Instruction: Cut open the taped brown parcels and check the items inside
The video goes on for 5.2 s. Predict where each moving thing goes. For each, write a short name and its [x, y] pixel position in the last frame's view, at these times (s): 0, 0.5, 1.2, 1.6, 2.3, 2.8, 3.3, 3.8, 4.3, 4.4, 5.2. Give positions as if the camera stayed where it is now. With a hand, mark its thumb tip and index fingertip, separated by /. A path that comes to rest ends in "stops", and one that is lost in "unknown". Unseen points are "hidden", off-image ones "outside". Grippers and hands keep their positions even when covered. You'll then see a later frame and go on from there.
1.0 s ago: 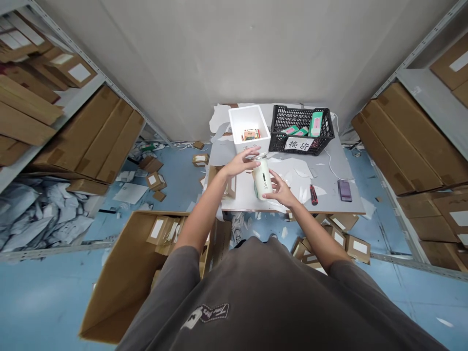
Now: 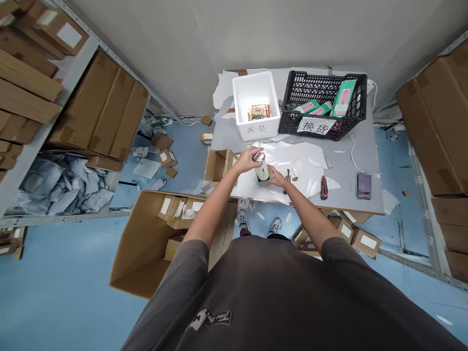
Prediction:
pale white bottle: [261, 167] [260, 168] [262, 177] hidden hidden hidden hidden hidden hidden hidden hidden
green and white product box: [263, 180] [261, 177] [261, 175] [263, 179] [263, 179] [264, 178] [260, 157] [321, 84] [329, 90] [329, 99] [335, 113]
left hand: [260, 164]/[263, 150] [260, 173]/[265, 164] [257, 173]/[257, 167] [259, 178]/[260, 172] [258, 185]/[262, 181] [260, 184]/[263, 173] [256, 163]/[259, 147] [317, 90]/[323, 62] [330, 86]/[330, 68] [327, 91]/[326, 73] [217, 166]/[219, 155]
right hand: [263, 184]/[264, 165] [263, 184]/[264, 170] [264, 185]/[265, 171] [265, 185]/[265, 176] [267, 183]/[263, 180] [267, 185]/[262, 173] [262, 164]/[262, 148] [319, 93]/[336, 64] [329, 87]/[341, 73] [330, 93]/[341, 79] [228, 151]/[226, 134]

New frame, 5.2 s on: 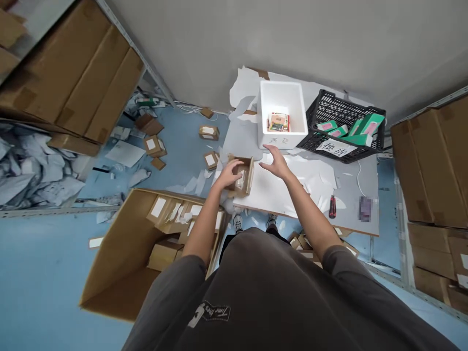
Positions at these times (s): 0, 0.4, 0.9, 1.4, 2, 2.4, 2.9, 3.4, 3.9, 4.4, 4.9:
open brown cardboard box: [241, 175] [240, 178] [267, 183] [427, 281] [374, 275] hidden hidden hidden hidden hidden hidden
taped brown parcel: hidden hidden hidden hidden hidden hidden [172, 327] [186, 294] [198, 280] [168, 289] [161, 238]
left hand: [242, 176]/[244, 164] [239, 200]/[240, 196] [262, 203]/[263, 204] [392, 285]/[393, 285] [397, 279]/[419, 272] [292, 235]/[294, 219] [156, 285]/[135, 277] [191, 284]/[177, 278] [205, 277]/[192, 274] [182, 281]/[165, 281] [184, 243]/[168, 229]
right hand: [259, 164]/[260, 146] [246, 200]/[242, 188] [271, 207]/[273, 191] [395, 297]/[427, 292] [427, 296]/[465, 291] [328, 236]/[336, 216] [161, 273]/[145, 250] [177, 290]/[163, 275] [203, 287]/[189, 272] [183, 288]/[168, 273] [194, 241]/[178, 221]

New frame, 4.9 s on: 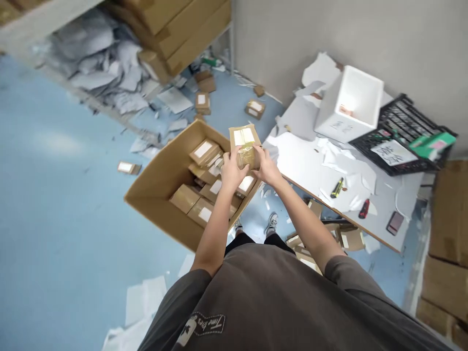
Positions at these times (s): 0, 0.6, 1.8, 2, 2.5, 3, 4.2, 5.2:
taped brown parcel: [245, 145] [323, 161] [318, 161] [318, 163] [327, 161] [322, 163] [323, 160] [326, 161]
left hand: [247, 167]/[241, 147] [308, 177]/[314, 169] [303, 175]/[310, 167] [304, 175]/[310, 168] [321, 158]/[320, 148] [307, 171]/[317, 166] [313, 162]/[314, 157] [316, 156]/[318, 145]
right hand: [251, 172]/[252, 144] [319, 181]/[320, 171] [316, 180]/[320, 167] [316, 181]/[320, 169] [330, 164]/[335, 154] [318, 180]/[321, 169] [325, 171]/[325, 162] [332, 162]/[335, 149]

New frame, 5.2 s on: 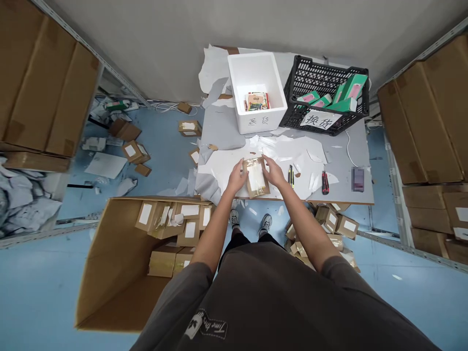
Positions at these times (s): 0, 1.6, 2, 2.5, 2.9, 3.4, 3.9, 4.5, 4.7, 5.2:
yellow and black utility knife: [291, 176] hidden [257, 164] [257, 171] [263, 189] [269, 195] [286, 189] [274, 186] stops
left hand: [247, 173]/[244, 159] [253, 186]/[249, 159] [258, 185]/[252, 160] [258, 185]/[253, 160] [255, 186]/[251, 160] [254, 185]/[249, 163] [257, 189]/[264, 182] [258, 191]/[262, 180] [259, 193]/[263, 180] [259, 194]/[261, 174]

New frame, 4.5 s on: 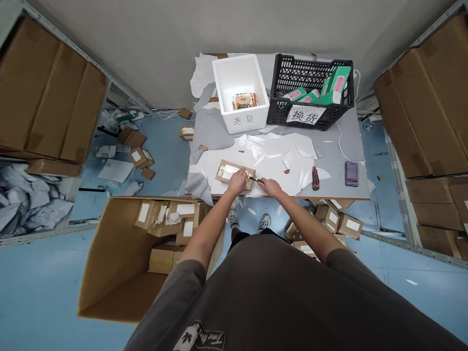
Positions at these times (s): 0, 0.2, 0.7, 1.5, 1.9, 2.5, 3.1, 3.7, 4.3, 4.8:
yellow and black utility knife: [259, 181] [259, 179] [257, 180] [260, 185] [255, 185] [260, 184] [256, 176] [254, 179] [257, 183] [256, 197]
right hand: [258, 182]/[261, 184] [257, 182]/[260, 183] [256, 182]/[259, 184] [255, 184]/[258, 190] [254, 184]/[257, 188] [258, 183]/[261, 187] [254, 177]/[257, 179] [251, 180]/[256, 182] [252, 183]/[254, 188] [254, 194]/[256, 199]

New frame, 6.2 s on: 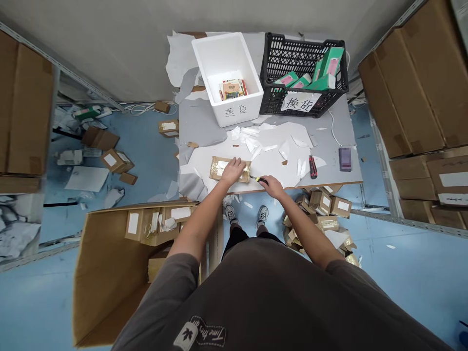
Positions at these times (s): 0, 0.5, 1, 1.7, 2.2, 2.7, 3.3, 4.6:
yellow and black utility knife: [262, 180] [261, 174] [261, 169] [255, 182] [245, 143] [256, 168] [246, 150] [257, 178]
left hand: [241, 171]/[245, 166] [237, 172]/[244, 167] [237, 173]/[244, 167] [230, 169]/[231, 160] [231, 175]/[224, 164] [233, 175]/[240, 175] [234, 177]/[234, 166] [235, 172]/[234, 159]
right hand: [261, 181]/[259, 179] [260, 176]/[258, 173] [259, 173]/[257, 169] [245, 180]/[253, 182] [234, 148]/[244, 145] [246, 174]/[254, 169] [239, 156]/[246, 153] [248, 176]/[256, 179]

